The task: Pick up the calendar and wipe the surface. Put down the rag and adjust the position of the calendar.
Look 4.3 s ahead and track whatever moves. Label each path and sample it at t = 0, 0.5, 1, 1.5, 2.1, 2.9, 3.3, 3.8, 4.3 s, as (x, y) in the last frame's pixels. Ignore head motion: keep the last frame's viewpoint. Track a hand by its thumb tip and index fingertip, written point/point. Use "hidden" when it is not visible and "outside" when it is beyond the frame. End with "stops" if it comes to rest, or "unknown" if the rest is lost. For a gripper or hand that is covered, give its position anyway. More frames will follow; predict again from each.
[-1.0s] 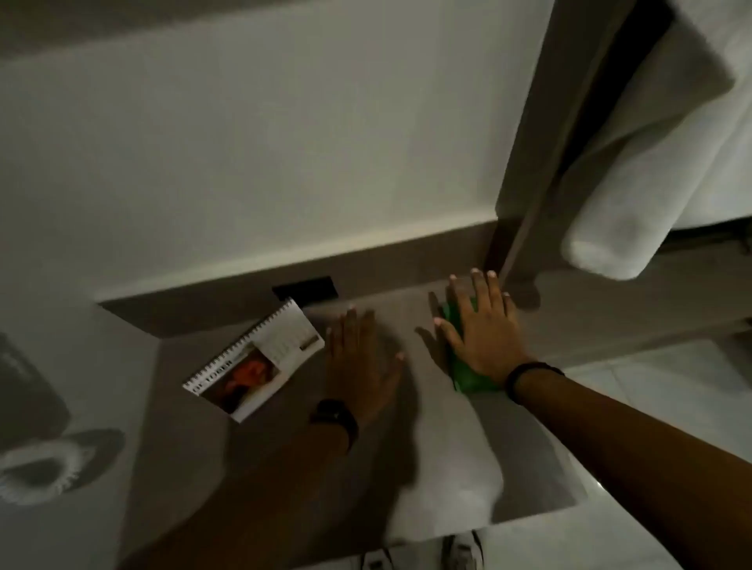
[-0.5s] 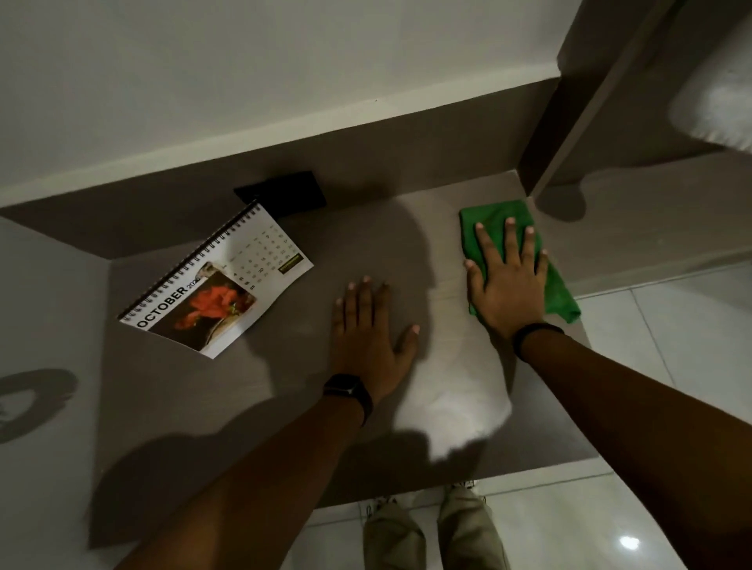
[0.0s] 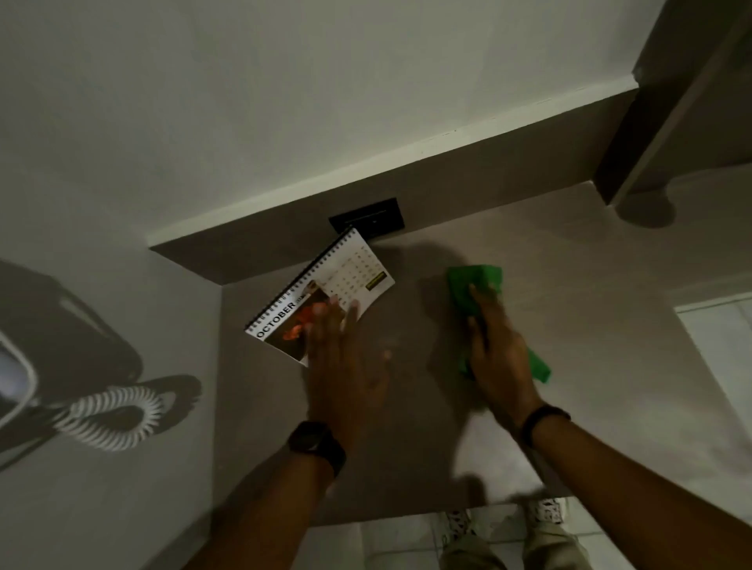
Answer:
green rag: (488, 317) (340, 307) (331, 320) (349, 317) (346, 300) (364, 279) (437, 302) (562, 253) (547, 267)
left hand: (384, 350)/(350, 301) (311, 337)/(284, 287) (304, 337)/(285, 290) (304, 333)/(282, 290) (299, 335)/(281, 288) (300, 339)/(281, 289) (372, 329)/(341, 279) (497, 309)/(465, 276) (373, 343)/(308, 352)
right hand: (472, 323)/(474, 288) (317, 329)/(325, 289) (297, 346)/(310, 302) (319, 339)/(337, 295) (315, 322)/(328, 276) (341, 299)/(358, 258) (427, 311)/(438, 268) (531, 270)/(546, 236) (403, 285)/(396, 263)

